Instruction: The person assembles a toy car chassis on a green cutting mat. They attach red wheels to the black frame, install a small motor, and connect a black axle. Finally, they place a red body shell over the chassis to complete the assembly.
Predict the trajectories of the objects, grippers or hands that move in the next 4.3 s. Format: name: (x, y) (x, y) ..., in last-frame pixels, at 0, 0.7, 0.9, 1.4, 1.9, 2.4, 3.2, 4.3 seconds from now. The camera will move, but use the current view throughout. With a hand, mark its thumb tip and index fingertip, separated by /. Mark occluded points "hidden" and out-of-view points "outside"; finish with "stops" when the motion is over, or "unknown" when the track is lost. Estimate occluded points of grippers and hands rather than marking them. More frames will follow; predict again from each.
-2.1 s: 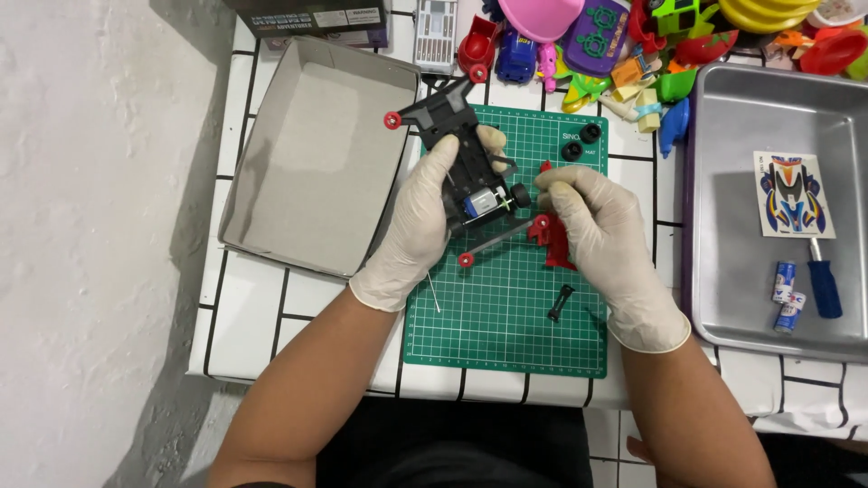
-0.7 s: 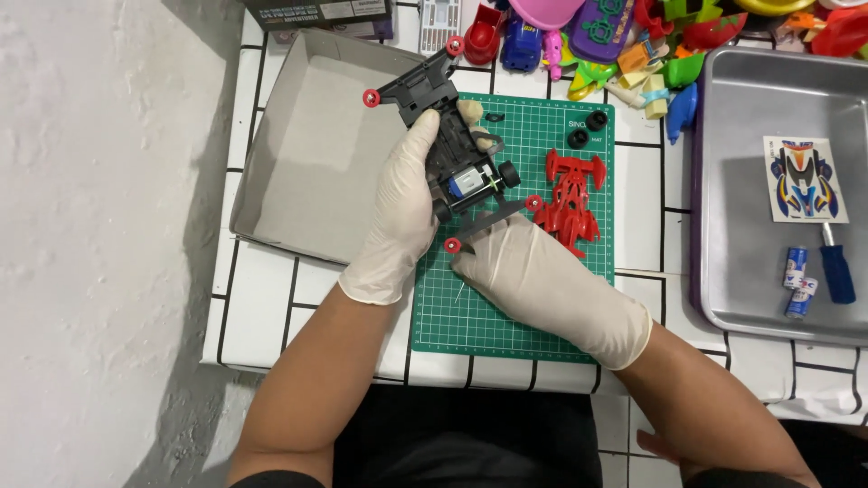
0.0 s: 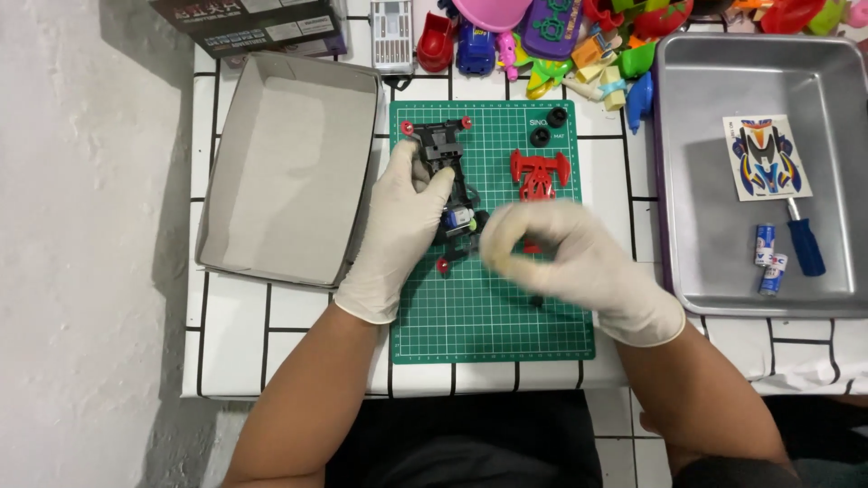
black toy car chassis with red rollers: (450, 192) (455, 205) (460, 207) (465, 212) (472, 212) (476, 223) stops
thin metal axle: hidden (591, 119) (597, 121) (593, 119) (602, 112) (621, 100) (625, 103) (515, 177)
black toy wheel: (538, 137) (538, 137) (538, 137) (538, 137) (538, 137) (538, 137) (542, 131) (490, 161)
left hand: (448, 175)/(435, 157) (457, 202)/(431, 162) (464, 206)/(436, 165) (464, 213)/(434, 162) (469, 210)/(447, 163) (491, 196)/(478, 153) (544, 145)/(535, 126) (503, 174)/(496, 134)
right hand: (494, 268)/(490, 267) (579, 136)/(589, 121) (586, 140)/(596, 127) (585, 141)/(592, 130) (593, 135)/(600, 119) (606, 123)/(613, 110) (616, 122)/(618, 109) (518, 184)/(515, 174)

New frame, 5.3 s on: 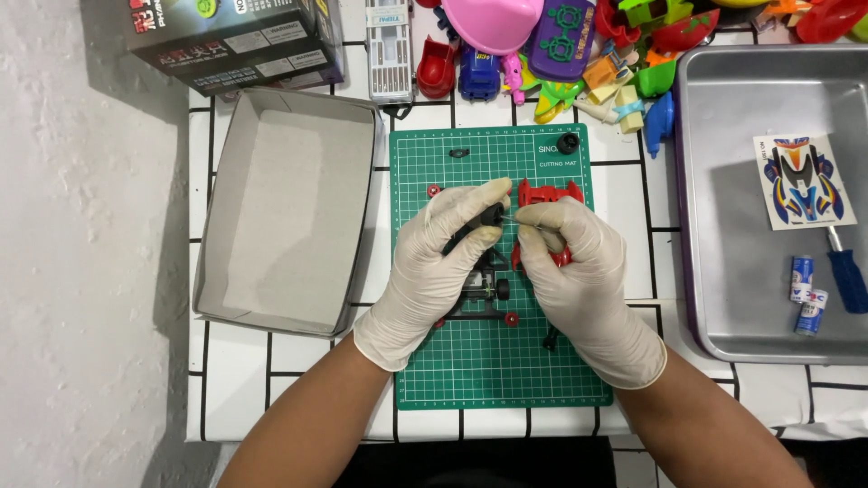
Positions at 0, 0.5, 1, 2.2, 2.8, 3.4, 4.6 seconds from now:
black toy car chassis with red rollers: (483, 267) (483, 267) (483, 267) (483, 267) (483, 267) (471, 254) (467, 224)
thin metal axle: (515, 222) (513, 221) (514, 224) (483, 212) (492, 208) (533, 160) (523, 190)
black toy wheel: (492, 214) (491, 217) (496, 224) (529, 225) (526, 207) (564, 181) (563, 194)
left hand: (501, 227)/(498, 181) (509, 233)/(502, 187) (515, 237)/(511, 195) (460, 205)/(445, 156) (468, 208)/(475, 202) (462, 239)/(437, 249) (445, 200)/(443, 211)
right hand: (527, 227)/(518, 219) (525, 227)/(515, 222) (523, 229)/(517, 221) (535, 219)/(523, 197) (518, 219)/(522, 184) (548, 190)/(570, 166) (547, 196)/(563, 176)

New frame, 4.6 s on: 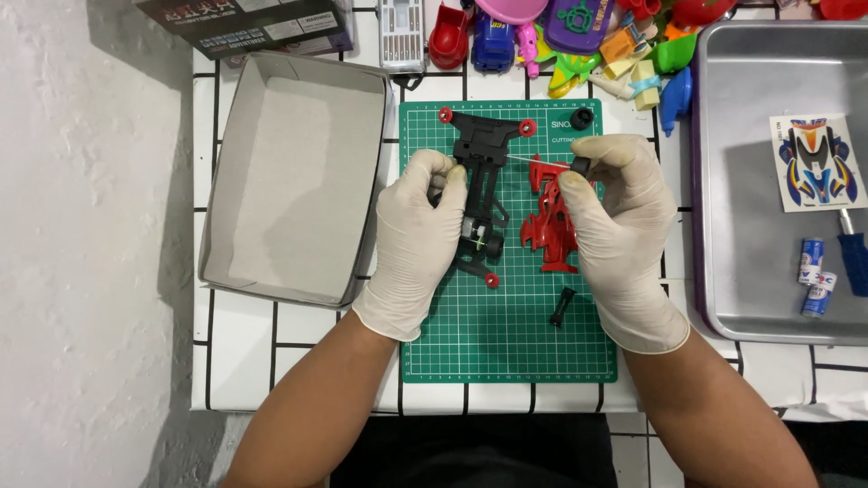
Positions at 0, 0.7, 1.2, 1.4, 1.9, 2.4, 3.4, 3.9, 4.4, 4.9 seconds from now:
black toy car chassis with red rollers: (479, 198) (490, 196) (499, 198) stops
black toy wheel: (579, 167) (560, 155) stops
left hand: (457, 172)/(455, 183) (478, 177)/(476, 169) (497, 179)/(489, 159) (500, 181)/(491, 160) (501, 183)/(492, 158) stops
right hand: (564, 167)/(580, 147) (549, 168)/(567, 140) (547, 171)/(562, 138) (547, 171)/(562, 141) (552, 167)/(563, 147) (559, 164)/(565, 146) (560, 165)/(564, 149) (561, 169)/(566, 148) (564, 163)/(563, 152) (560, 170)/(566, 151)

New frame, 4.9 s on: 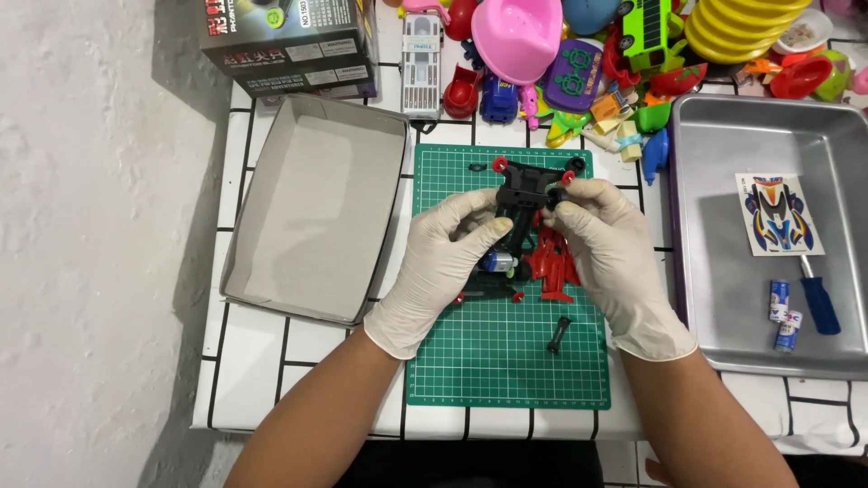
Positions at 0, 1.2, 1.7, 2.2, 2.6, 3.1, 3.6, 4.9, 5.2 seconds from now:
black toy car chassis with red rollers: (515, 230) (511, 230) (496, 232) (494, 231) (495, 232) (514, 233) (546, 240) (670, 183) (633, 192)
black toy wheel: (555, 198) (557, 199) (552, 199) (550, 200) (550, 202) (556, 200) (589, 199) (734, 171) (692, 172)
black toy wheel: (575, 165) (575, 165) (575, 165) (575, 165) (575, 165) (575, 165) hidden (577, 157) (532, 165)
left hand: (515, 218)/(506, 190) (515, 227)/(504, 195) (515, 234)/(505, 201) (511, 236)/(501, 201) (514, 236)/(503, 202) (511, 224)/(502, 196) (531, 225)/(529, 197) (576, 171)/(584, 152) (540, 178)/(546, 145)
right hand: (560, 208)/(565, 192) (565, 206)/(565, 197) (562, 210)/(560, 197) (561, 208)/(557, 199) (563, 210)/(559, 202) (554, 218)/(565, 197) (562, 211)/(593, 195) (713, 166)/(726, 173) (672, 167)/(687, 174)

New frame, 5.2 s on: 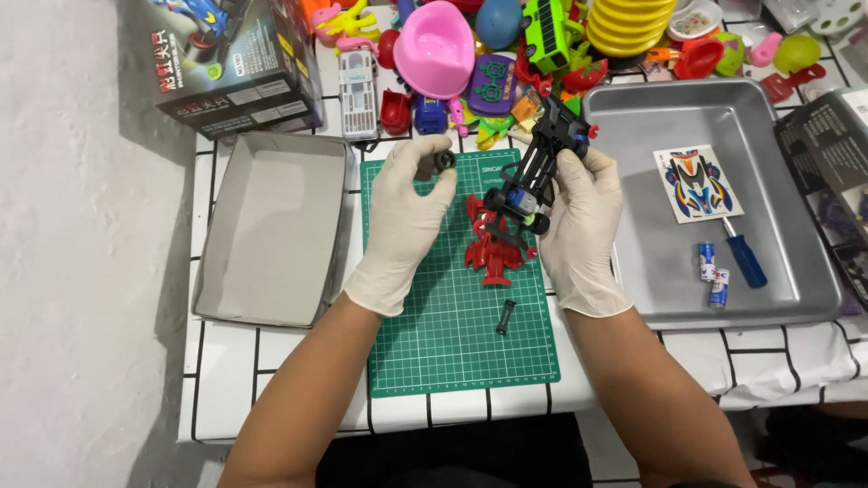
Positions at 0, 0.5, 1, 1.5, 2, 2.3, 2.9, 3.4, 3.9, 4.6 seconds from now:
black toy car chassis with red rollers: (534, 174) (493, 205) (463, 230) stops
black toy wheel: (579, 149) (527, 171) (496, 190) (488, 194) (487, 195) (487, 194) (487, 192) (486, 193) stops
black toy wheel: (443, 161) (407, 198) (404, 196) (404, 199) (407, 199) (409, 201) (412, 205) (414, 211) stops
left hand: (450, 172)/(447, 142) (421, 207)/(410, 174) (414, 203)/(411, 174) (413, 202)/(414, 177) (417, 207)/(415, 181) (421, 210)/(412, 182) (429, 213)/(422, 183) (430, 221)/(427, 196) (433, 224)/(433, 203) (435, 221)/(433, 196)
right hand: (560, 147)/(577, 151) (509, 181)/(529, 173) (477, 201)/(502, 184) (470, 206)/(494, 187) (470, 206)/(493, 188) (467, 205)/(491, 187) (470, 207)/(496, 187) (471, 208)/(495, 190) (467, 208)/(488, 193) (462, 210)/(482, 194)

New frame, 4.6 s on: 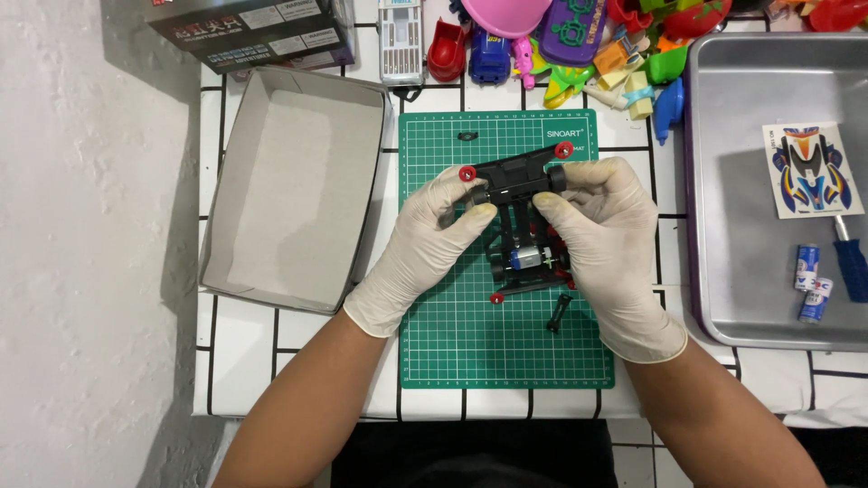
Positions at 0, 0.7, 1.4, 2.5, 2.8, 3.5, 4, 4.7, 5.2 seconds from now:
black toy car chassis with red rollers: (522, 221) (527, 206) (514, 211) (513, 223) (513, 224) (517, 228) (515, 230) (508, 223) (493, 204)
black toy wheel: (557, 179) (570, 164) (560, 178) (551, 194) (550, 195) (551, 197) (550, 198) (542, 186) (528, 160)
black toy wheel: (479, 197) (489, 168) (497, 166) (495, 171) (494, 172) (498, 180) (495, 182) (483, 174) (461, 155)
left hand: (496, 207)/(496, 174) (511, 217)/(510, 202) (499, 221)/(499, 215) (504, 220)/(505, 192) (508, 223)/(510, 186) (509, 234)/(513, 193) (506, 233)/(509, 196) (495, 218)/(497, 193) (479, 199)/(478, 175)
right hand: (532, 196)/(559, 178) (537, 192)/(578, 139) (533, 204)/(565, 139) (528, 205)/(530, 183) (528, 205)/(530, 184) (531, 203)/(530, 177) (536, 201)/(530, 180) (549, 196)/(534, 171) (640, 169)/(624, 198)

